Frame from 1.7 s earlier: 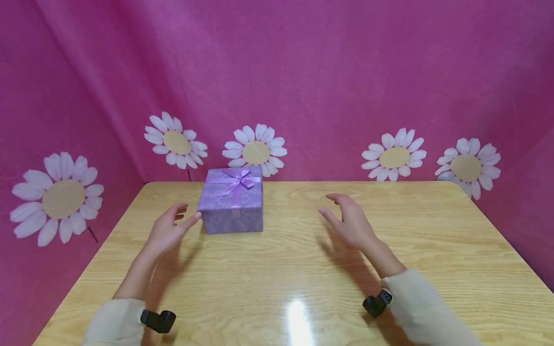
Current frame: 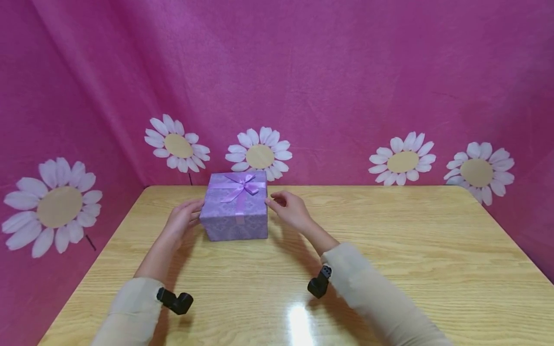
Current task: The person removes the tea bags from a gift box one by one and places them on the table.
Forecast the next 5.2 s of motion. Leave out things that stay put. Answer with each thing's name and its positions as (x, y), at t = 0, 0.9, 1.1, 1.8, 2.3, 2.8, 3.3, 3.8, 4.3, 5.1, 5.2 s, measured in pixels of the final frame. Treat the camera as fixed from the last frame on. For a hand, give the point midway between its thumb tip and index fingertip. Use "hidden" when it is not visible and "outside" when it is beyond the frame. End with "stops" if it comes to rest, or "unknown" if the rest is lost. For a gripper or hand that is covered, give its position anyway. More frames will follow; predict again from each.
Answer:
purple gift box lid with ribbon bow: (235, 196) (242, 200) (248, 204) (265, 213) (273, 222) (282, 231) (292, 240) (299, 249) (303, 256) stops
purple gift box base: (236, 231) (244, 237) (249, 241) (265, 253) (274, 265) (282, 276) (292, 286) (299, 297) (304, 306) stops
left hand: (211, 199) (219, 206) (224, 210) (238, 218) (245, 227) (251, 235) (259, 245) (266, 255) (269, 262) stops
right hand: (272, 197) (278, 204) (284, 207) (300, 218) (310, 228) (319, 236) (329, 246) (337, 254) (342, 260) stops

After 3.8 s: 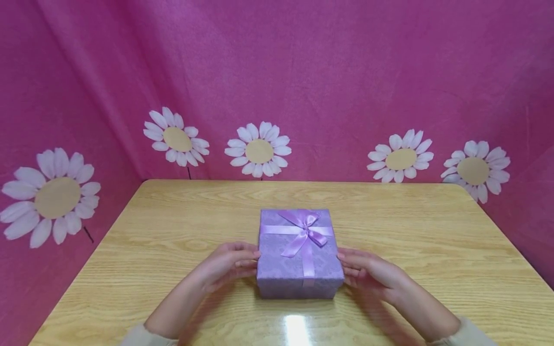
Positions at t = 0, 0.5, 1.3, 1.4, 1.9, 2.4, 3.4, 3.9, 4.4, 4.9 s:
purple gift box base: (298, 290) (307, 302) (315, 304) stops
left hand: (265, 249) (267, 256) (268, 253) (268, 253) (267, 254) (267, 256) (269, 250) (269, 247) (265, 243) (258, 236)
right hand: (335, 249) (340, 255) (342, 253) (342, 253) (341, 251) (342, 252) (343, 248) (343, 245) (344, 240) (335, 234)

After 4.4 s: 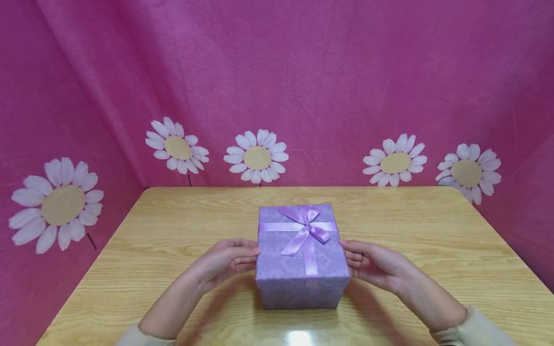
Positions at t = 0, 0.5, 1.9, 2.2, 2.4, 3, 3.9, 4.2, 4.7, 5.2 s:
purple gift box lid with ribbon bow: (300, 241) (293, 236) (184, 224) (177, 236) (177, 236) (177, 243) (188, 256) (191, 260) stops
left hand: (263, 245) (256, 238) (162, 222) (152, 233) (148, 236) (155, 241) (162, 254) (165, 256) (167, 258) (170, 249)
right hand: (340, 240) (331, 235) (227, 237) (216, 247) (216, 248) (215, 252) (222, 266) (225, 266) (224, 268) (217, 264)

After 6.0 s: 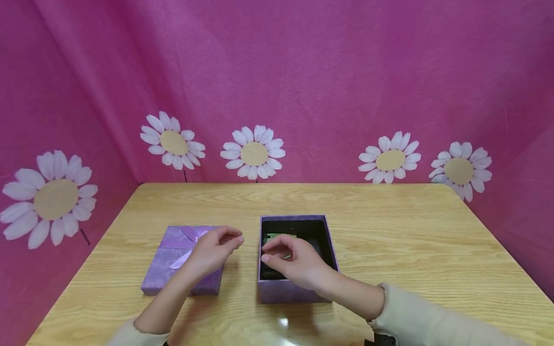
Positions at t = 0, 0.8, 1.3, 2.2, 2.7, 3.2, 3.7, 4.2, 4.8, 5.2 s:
black tea bag with green label: (274, 240) (274, 240) (280, 249) (280, 250) (276, 245) (275, 243) (280, 241) (289, 234) (294, 224) (303, 200)
left hand: (248, 235) (264, 240) stops
right hand: (267, 250) (291, 243) (292, 244) (294, 235) (287, 230) (280, 238) (285, 235) (297, 228) (302, 216) (311, 194)

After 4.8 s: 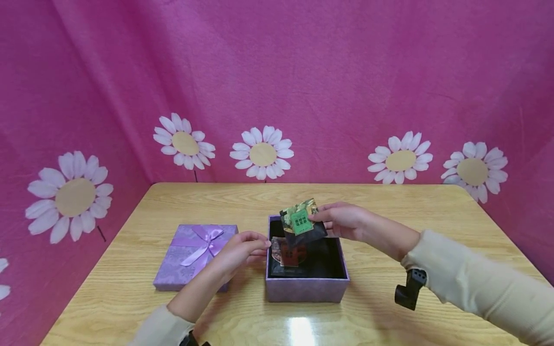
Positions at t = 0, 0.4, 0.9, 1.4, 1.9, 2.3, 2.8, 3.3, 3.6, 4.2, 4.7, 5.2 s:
black tea bag with green label: (302, 223) (311, 199) (338, 187) (346, 187) (352, 195) (349, 205) (349, 208) stops
right hand: (310, 216) (319, 194) (344, 185) (353, 184) (358, 192) (353, 202) (357, 205) (358, 209) (360, 208) (357, 205) (353, 204) (343, 205)

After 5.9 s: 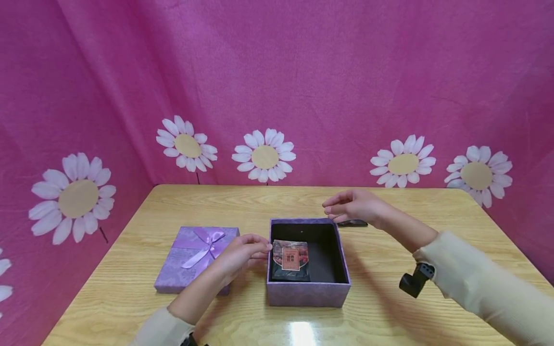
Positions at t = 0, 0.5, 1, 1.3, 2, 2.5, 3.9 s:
right hand: (326, 208) (312, 221) (302, 239) (301, 245) (296, 238) (285, 242) (301, 245)

